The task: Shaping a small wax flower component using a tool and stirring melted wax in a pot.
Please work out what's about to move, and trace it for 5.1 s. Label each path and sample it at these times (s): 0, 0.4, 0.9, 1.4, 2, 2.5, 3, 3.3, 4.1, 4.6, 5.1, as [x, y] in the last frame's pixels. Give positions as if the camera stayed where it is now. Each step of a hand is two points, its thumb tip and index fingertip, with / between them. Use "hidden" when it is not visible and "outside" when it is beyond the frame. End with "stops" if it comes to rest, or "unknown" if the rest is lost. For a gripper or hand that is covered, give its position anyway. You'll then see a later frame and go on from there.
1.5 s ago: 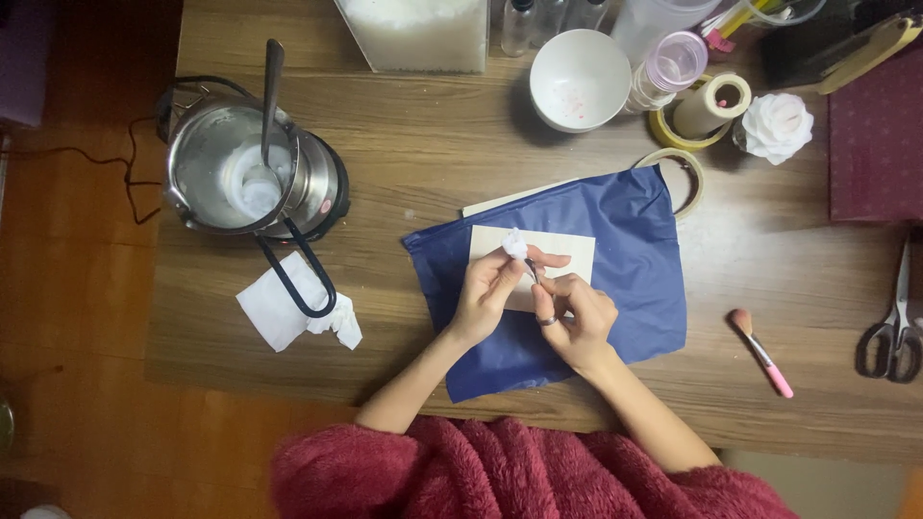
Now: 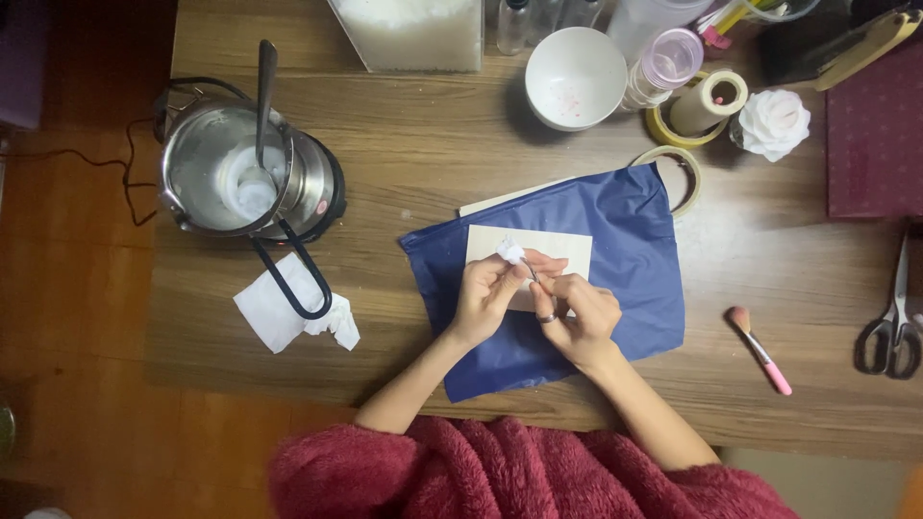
small white wax flower bud: [511, 252] [509, 250] [505, 248] [499, 245] [497, 233] [510, 235] [515, 242] [517, 246] stops
left hand: [528, 263]/[552, 260] [525, 262]/[549, 259] [517, 259]/[543, 257] [506, 257]/[536, 254] [506, 249]/[532, 235] [507, 249]/[524, 240] [528, 257]/[542, 253] [535, 261]/[539, 263] stops

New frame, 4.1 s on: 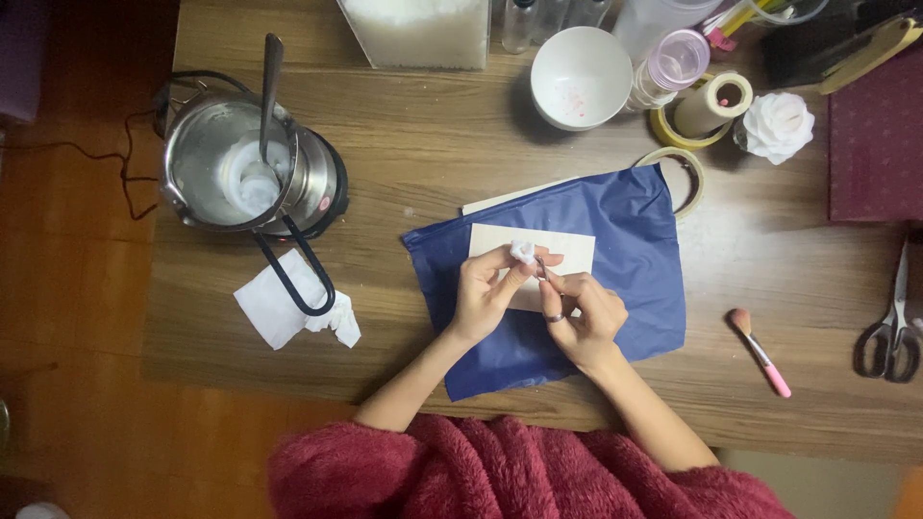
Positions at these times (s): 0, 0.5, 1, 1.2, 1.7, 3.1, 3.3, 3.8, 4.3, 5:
small white wax flower bud: [524, 252] [522, 251] [518, 250] [519, 251] [516, 250] [510, 250] [504, 249] [510, 244] [553, 272] [557, 289]
thin metal sculpting tool: [555, 290] [555, 291] [551, 291] [553, 291] [552, 293] [548, 295] [545, 298] [569, 273] [605, 280] [606, 297]
left hand: [537, 261]/[548, 265] [538, 262]/[550, 258] [535, 262]/[548, 263] [533, 259]/[548, 260] [530, 259]/[546, 256] [522, 257]/[539, 252] [513, 258]/[530, 253] [517, 254]/[537, 250] [549, 276]/[550, 263] [554, 295]/[553, 271]
right hand: [544, 282]/[548, 277] [544, 282]/[548, 277] [540, 283]/[544, 278] [542, 283]/[545, 278] [540, 286]/[545, 283] [537, 289]/[540, 290] [534, 293]/[539, 296] [569, 275]/[564, 270] [564, 274]/[574, 259] [555, 290]/[562, 276]

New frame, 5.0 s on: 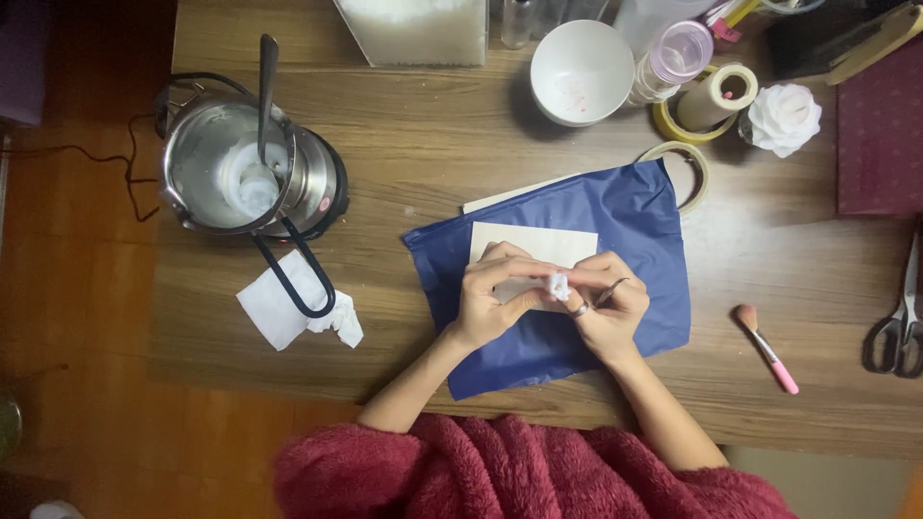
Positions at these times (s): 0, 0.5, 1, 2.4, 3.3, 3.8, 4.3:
small white wax flower bud: [558, 285] [555, 283] [528, 267] [503, 231] [496, 231] [510, 232] [499, 233]
thin metal sculpting tool: [607, 293] [607, 290] [612, 278] [641, 243] [638, 235] stops
left hand: [555, 292]/[554, 268] [555, 291]/[551, 267] [527, 268]/[526, 253] [495, 244]/[490, 230] [520, 245]/[529, 246] [524, 252]/[535, 254] [513, 252]/[508, 255]
right hand: [556, 287]/[564, 272] [554, 284]/[563, 271] [579, 254]/[575, 243] [573, 236]/[576, 231] [520, 264]/[521, 264] [514, 269]/[514, 275] [518, 271]/[517, 271]

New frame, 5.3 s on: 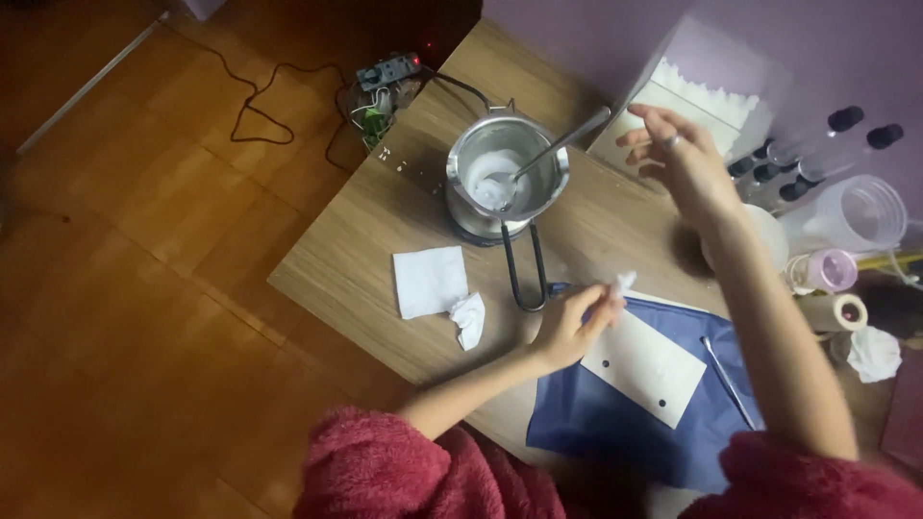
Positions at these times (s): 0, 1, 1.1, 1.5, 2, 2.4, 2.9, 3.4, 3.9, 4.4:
small white wax flower bud: [622, 285] [637, 258] [638, 258] [636, 261] [638, 261] [638, 264] [638, 265] [630, 268] hidden hidden
metal spoon: [549, 151] [545, 151] [545, 154] [545, 173] [538, 180] [539, 170] [546, 198] [537, 186] [538, 190] [530, 183]
left hand: [618, 302]/[614, 313] [625, 270]/[619, 278] [624, 272]/[621, 278] [626, 271]/[622, 277] [626, 272]/[621, 277] [627, 277]/[621, 279] [626, 276]/[620, 279] [626, 274]/[620, 274] [630, 274]/[616, 276] [629, 281]/[604, 296]
right hand: [647, 111]/[634, 108] [568, 153]/[558, 159] [567, 157]/[560, 163] [566, 176]/[557, 179] [543, 181]/[539, 183] [554, 185]/[545, 185] [564, 198]/[562, 204] [560, 169]/[549, 176] [554, 169]/[551, 174] [543, 186]/[551, 191]

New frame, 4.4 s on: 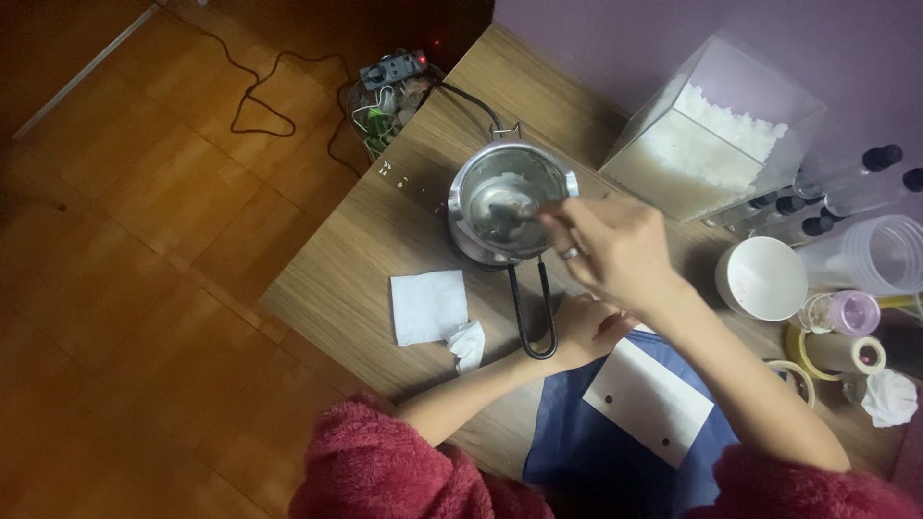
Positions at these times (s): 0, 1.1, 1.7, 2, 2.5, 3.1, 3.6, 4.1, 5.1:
metal spoon: [537, 215] [570, 192] [572, 174] [571, 199] [548, 220] [549, 238] [573, 217] [571, 230] [574, 202]
left hand: [638, 318]/[610, 330] [637, 314]/[634, 313] [639, 320]/[635, 315] [640, 320]/[636, 314] [641, 320]/[636, 317] [640, 320]/[619, 323] [640, 322]/[632, 320] stops
right hand: [551, 224]/[559, 228] [598, 183]/[591, 186] [595, 169]/[591, 176] [589, 182]/[589, 192] [578, 201]/[570, 211] [563, 241]/[561, 244] [603, 228]/[600, 225] [591, 234]/[591, 237] [600, 185]/[589, 191]

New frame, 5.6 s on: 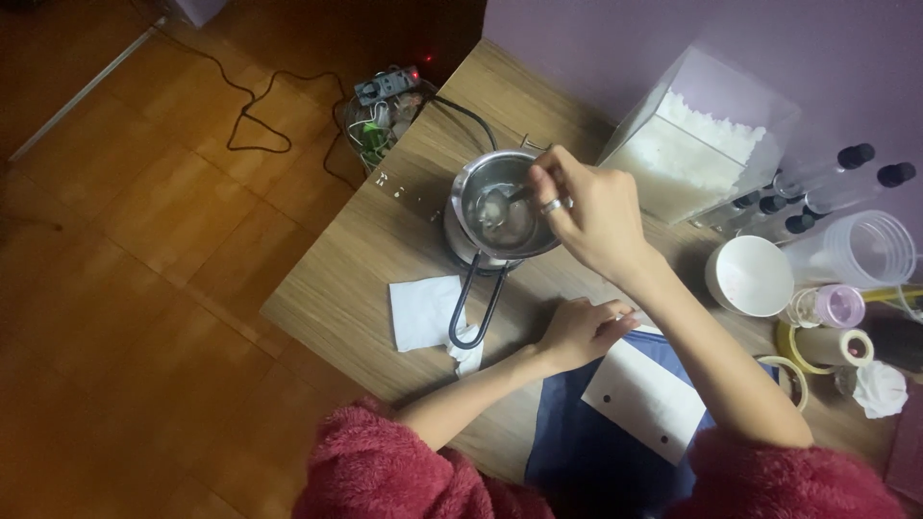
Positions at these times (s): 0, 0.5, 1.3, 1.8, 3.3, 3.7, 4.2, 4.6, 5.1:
metal spoon: [532, 189] [575, 169] [573, 215] [560, 214] stops
right hand: [537, 170]/[538, 182] [609, 140]/[597, 162] [613, 229]/[594, 235] [582, 231]/[573, 240] [592, 228]/[583, 243] [587, 233]/[586, 249] [585, 233]/[578, 241] stops

